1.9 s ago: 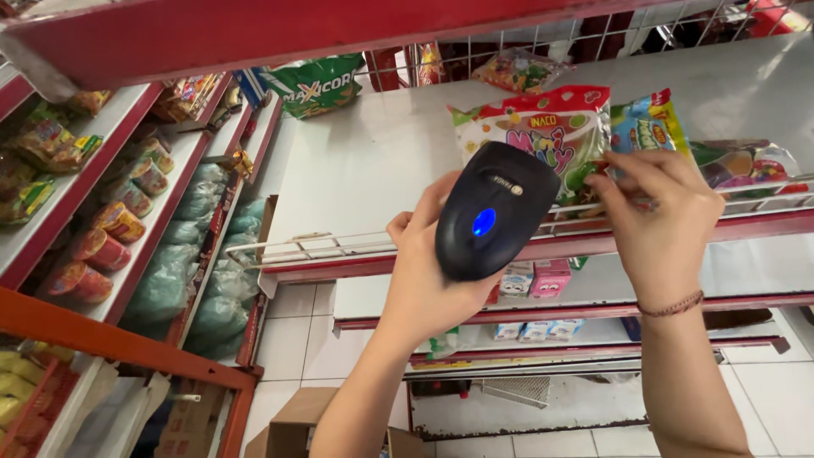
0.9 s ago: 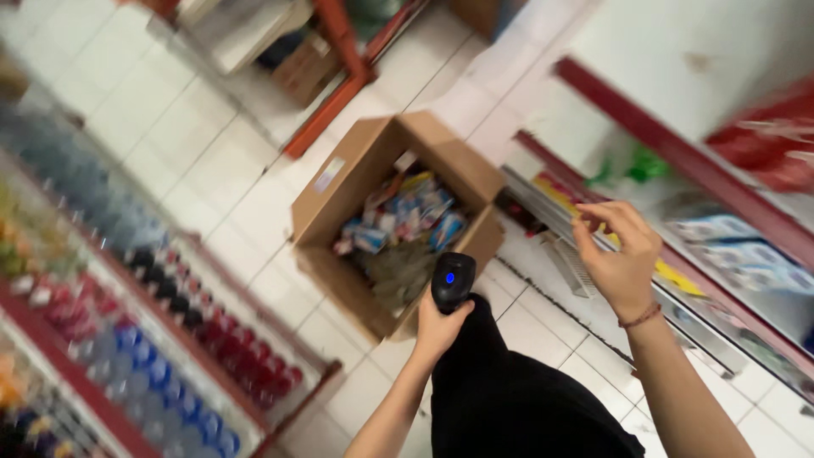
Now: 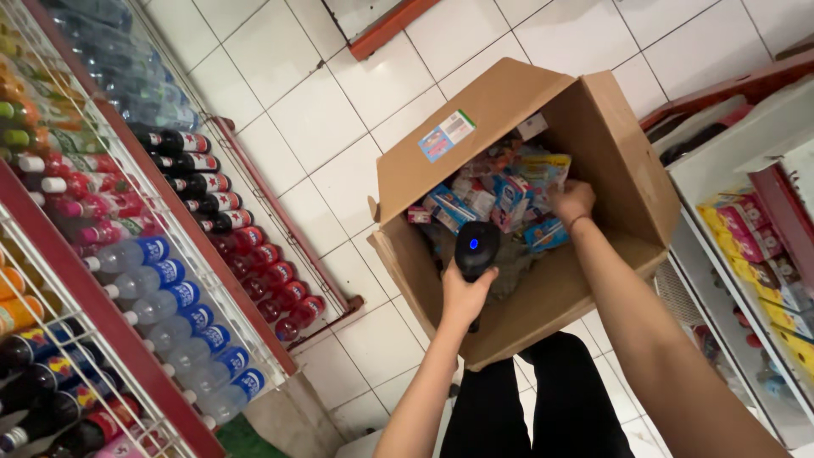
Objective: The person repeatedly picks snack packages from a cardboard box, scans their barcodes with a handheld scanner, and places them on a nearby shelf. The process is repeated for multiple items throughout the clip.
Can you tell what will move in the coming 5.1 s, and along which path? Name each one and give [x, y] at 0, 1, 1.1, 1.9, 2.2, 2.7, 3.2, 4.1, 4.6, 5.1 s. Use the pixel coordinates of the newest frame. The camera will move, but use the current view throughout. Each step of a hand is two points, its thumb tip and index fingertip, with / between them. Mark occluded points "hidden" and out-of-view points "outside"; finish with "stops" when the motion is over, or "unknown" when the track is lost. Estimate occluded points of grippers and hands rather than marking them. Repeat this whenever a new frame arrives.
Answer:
black handheld barcode scanner: [476, 249] outside outside outside outside outside outside hidden hidden outside
blue Mini Pudding bag: [544, 178] [767, 363] [798, 381] outside outside outside outside hidden hidden hidden
left hand: [493, 269]/[478, 254] outside outside outside outside outside outside unknown
right hand: [548, 184]/[556, 185] [764, 396]/[781, 334] outside/[804, 359] outside outside outside outside unknown

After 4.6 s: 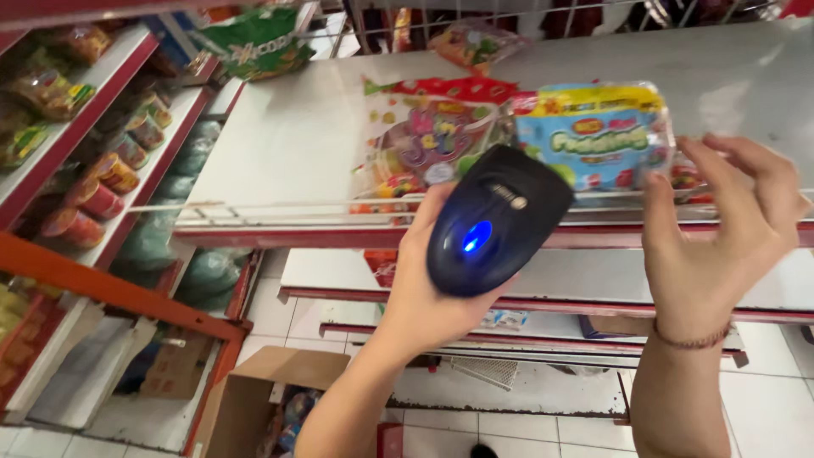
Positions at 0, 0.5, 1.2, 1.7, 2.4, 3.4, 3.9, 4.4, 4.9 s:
black handheld barcode scanner: [497, 221] [283, 437] outside outside outside outside outside outside outside
blue Mini Pudding bag: hidden hidden hidden [312, 403] [275, 442] [411, 415] [618, 392] [728, 391] [754, 386]
left hand: [515, 267]/[506, 214] [317, 455]/[309, 447] outside outside outside outside outside outside outside
right hand: [652, 184]/[679, 152] [380, 341]/[377, 325] [323, 422]/[316, 411] [323, 397]/[317, 395] [283, 417]/[285, 417] [480, 399]/[483, 375] [653, 433]/[635, 386] [775, 430]/[754, 407] [787, 430]/[778, 420]

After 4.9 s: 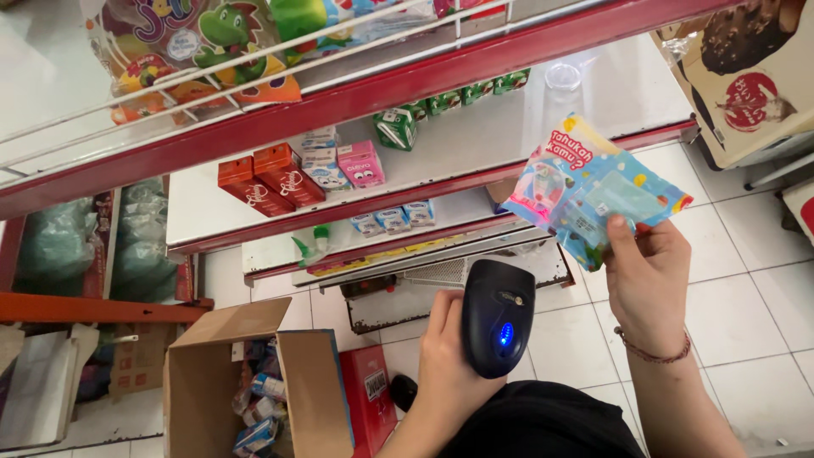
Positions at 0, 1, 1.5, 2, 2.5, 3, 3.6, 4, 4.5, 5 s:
black handheld barcode scanner: [497, 317] [486, 219] [470, 47] outside outside outside outside [368, 154] [300, 408] outside
blue Mini Pudding bag: [593, 188] [542, 97] outside outside outside outside outside outside hidden hidden
left hand: [503, 347]/[482, 305] [494, 279]/[491, 177] [476, 126]/outside [467, 26]/outside [461, 53]/outside [463, 58]/outside [460, 60]/outside [400, 192]/[366, 146] [323, 403]/[311, 400] [309, 457]/outside
right hand: [619, 217]/[614, 212] [587, 134]/[623, 49] outside outside outside outside outside [517, 70]/[520, 50] [295, 345]/[285, 340] [315, 390]/[310, 388]

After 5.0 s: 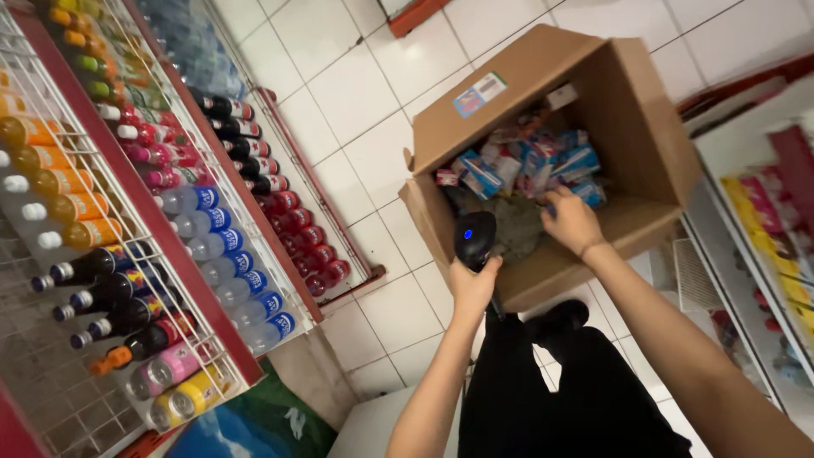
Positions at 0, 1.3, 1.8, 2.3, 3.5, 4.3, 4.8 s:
black handheld barcode scanner: [474, 239] [540, 220] [746, 420] outside outside hidden hidden
yellow jelly bag with green dinosaur: hidden [594, 226] [785, 394] outside outside hidden hidden
left hand: [497, 258]/[488, 254] [547, 260]/[549, 184] [734, 447]/[792, 420] outside outside unknown
right hand: [543, 211]/[542, 200] [580, 245]/[591, 210] [804, 407]/[763, 362] outside outside unknown

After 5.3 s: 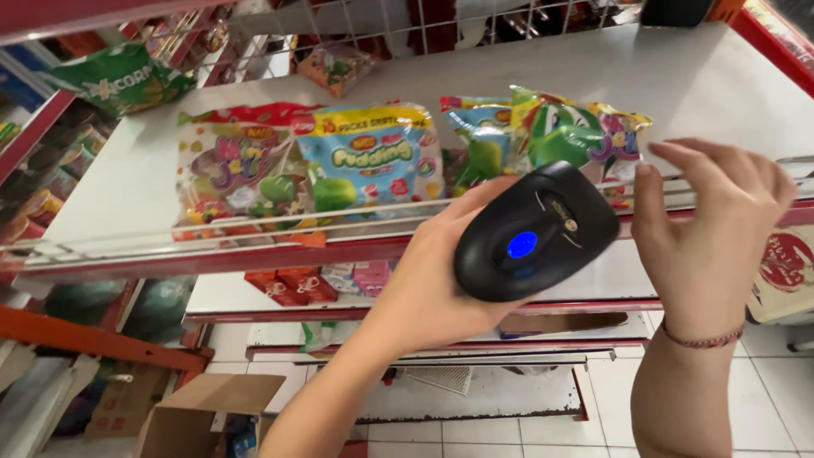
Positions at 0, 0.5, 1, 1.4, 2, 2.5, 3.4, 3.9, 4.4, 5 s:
black handheld barcode scanner: [535, 233] [366, 389] outside outside outside outside outside outside outside [455, 416]
small red-topped Mini Jelly bag: hidden hidden hidden hidden outside outside [343, 416] [463, 402] [520, 398] [542, 413]
left hand: [538, 295]/[539, 208] [392, 427]/[375, 381] outside outside outside outside outside outside outside outside/[481, 413]
right hand: [659, 184]/[659, 173] [471, 330]/[470, 323] outside outside [244, 455]/[243, 451] outside [364, 449]/[372, 410] [474, 430]/[487, 396] [526, 424]/[541, 392] [614, 420]/[624, 396]

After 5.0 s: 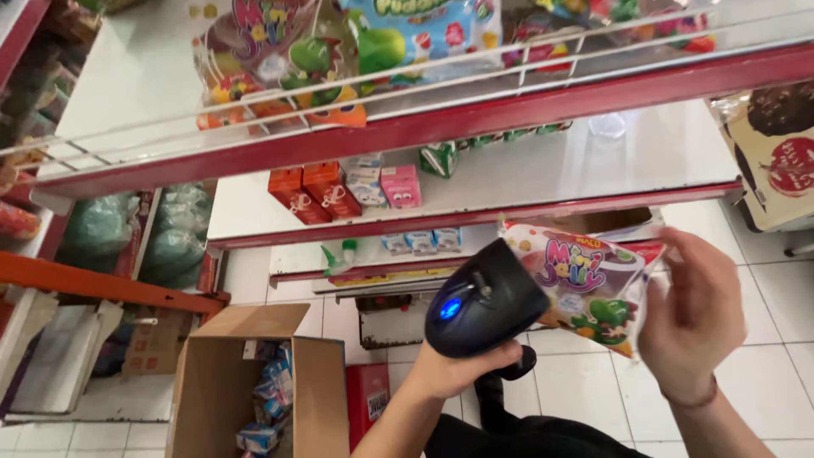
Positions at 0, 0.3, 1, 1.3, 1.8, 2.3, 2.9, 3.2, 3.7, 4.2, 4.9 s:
black handheld barcode scanner: [483, 302] [503, 285] [535, 38] [539, 40] [547, 48] [409, 203] [297, 440] outside [300, 437] [309, 425] [301, 432]
small red-topped Mini Jelly bag: [582, 280] [581, 234] outside outside outside outside hidden hidden hidden hidden hidden
grey-green checked cloth: [296, 442] [296, 442] [296, 442] [296, 442] [296, 442] [296, 442] [296, 442] [296, 442] [334, 405] [335, 405] [238, 379]
left hand: [519, 355]/[510, 296] [536, 329]/[511, 239] [552, 110]/[540, 11] [547, 105]/[521, 2] [547, 116]/[541, 54] [429, 244]/[407, 187] [319, 451]/[321, 453] outside [309, 433]/[313, 436] [316, 422]/[322, 425] [307, 427]/[314, 430]
right hand: [654, 283]/[668, 256] [602, 276]/[624, 206] outside outside [650, 26]/outside [523, 159]/[523, 133] [302, 361]/[290, 356] [324, 403]/[319, 395] [363, 387]/[345, 386] [352, 385]/[338, 385] [272, 358]/[260, 350]

